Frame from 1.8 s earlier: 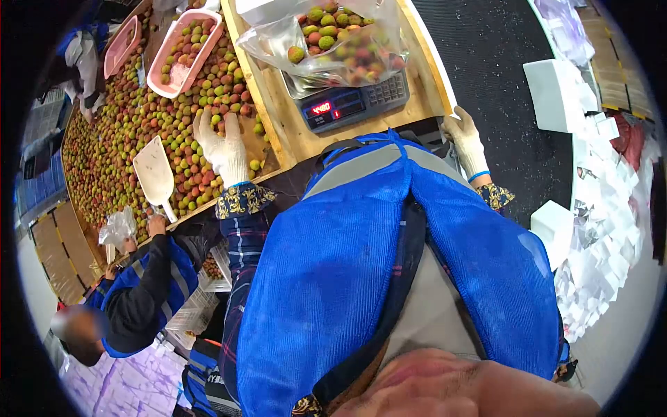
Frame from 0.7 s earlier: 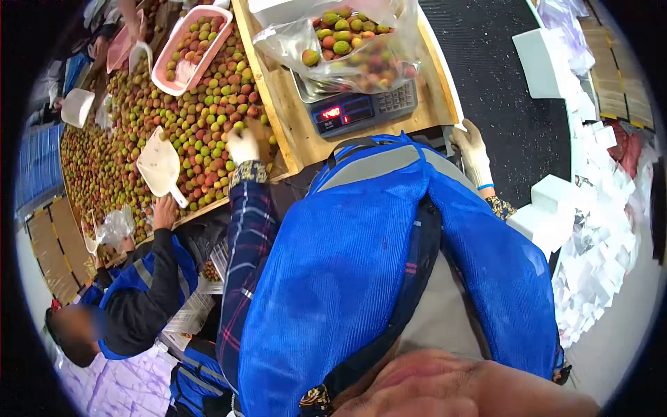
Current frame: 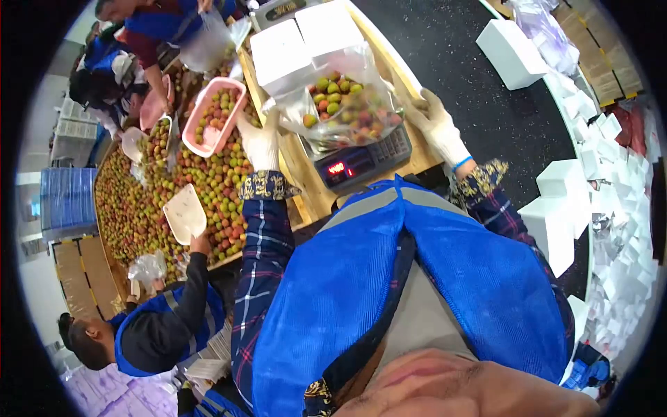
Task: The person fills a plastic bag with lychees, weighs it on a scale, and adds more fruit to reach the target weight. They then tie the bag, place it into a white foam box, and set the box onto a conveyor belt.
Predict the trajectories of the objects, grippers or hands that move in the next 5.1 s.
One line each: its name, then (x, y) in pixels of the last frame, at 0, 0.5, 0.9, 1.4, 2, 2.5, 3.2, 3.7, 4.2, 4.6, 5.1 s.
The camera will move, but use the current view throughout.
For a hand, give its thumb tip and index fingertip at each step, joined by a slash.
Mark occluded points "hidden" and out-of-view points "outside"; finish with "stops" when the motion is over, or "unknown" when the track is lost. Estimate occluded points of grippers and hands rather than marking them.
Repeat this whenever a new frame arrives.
clear plastic bag of lychees: (344, 106) (342, 114) (349, 124) (351, 140) (347, 140) (354, 142) (353, 141) (352, 142) (351, 141) (358, 144) (338, 148)
left hand: (277, 110)/(249, 109) (262, 85)/(268, 86) (334, 100)/(333, 94) (337, 100)/(337, 90) (333, 108)/(334, 105) (329, 103)/(327, 102) (321, 99)/(323, 104) (327, 103)/(329, 99) (330, 99)/(331, 101) (349, 114)/(342, 109) (341, 104)/(349, 102)
right hand: (409, 112)/(423, 95) (346, 61)/(354, 54) (359, 76)/(347, 81) (336, 105)/(331, 113) (331, 99)/(328, 110) (340, 102)/(337, 115) (349, 90)/(343, 98) (349, 90)/(345, 103) (350, 90)/(342, 97) (346, 105)/(340, 110) (349, 120)/(339, 108)

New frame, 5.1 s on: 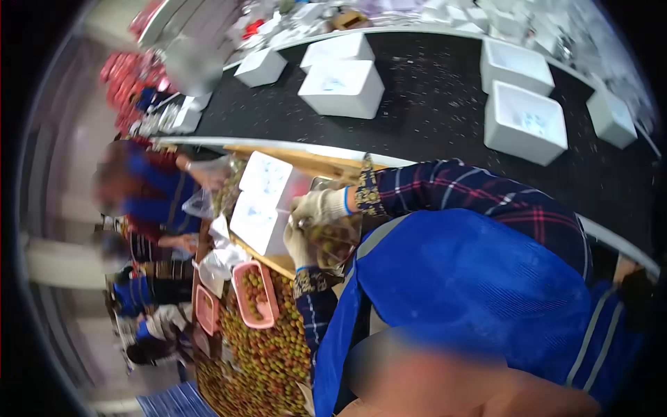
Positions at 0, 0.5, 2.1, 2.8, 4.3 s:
clear plastic bag of lychees: (333, 242) (331, 235) (346, 198) (435, 120) (181, 324)
left hand: (297, 220)/(302, 214) (289, 228)/(292, 225) (325, 188)/(322, 179) (410, 175)/(407, 169) (317, 360)/(318, 360)
right hand: (308, 225)/(296, 224) (318, 224)/(310, 219) (374, 180)/(358, 193) (431, 134)/(431, 125) (383, 244)/(377, 225)

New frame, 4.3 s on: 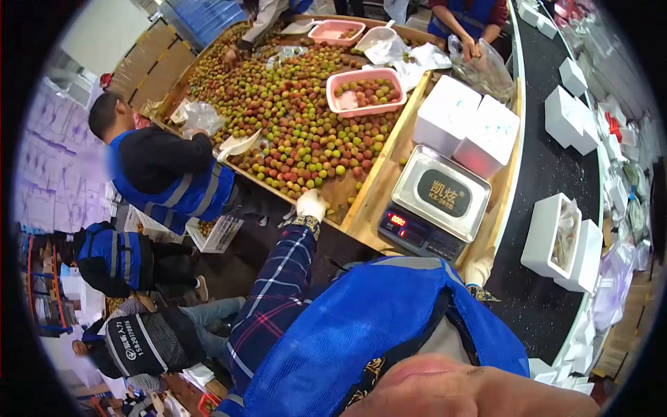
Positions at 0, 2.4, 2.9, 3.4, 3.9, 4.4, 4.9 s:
left hand: (323, 195)/(321, 194) (331, 204)/(328, 207) stops

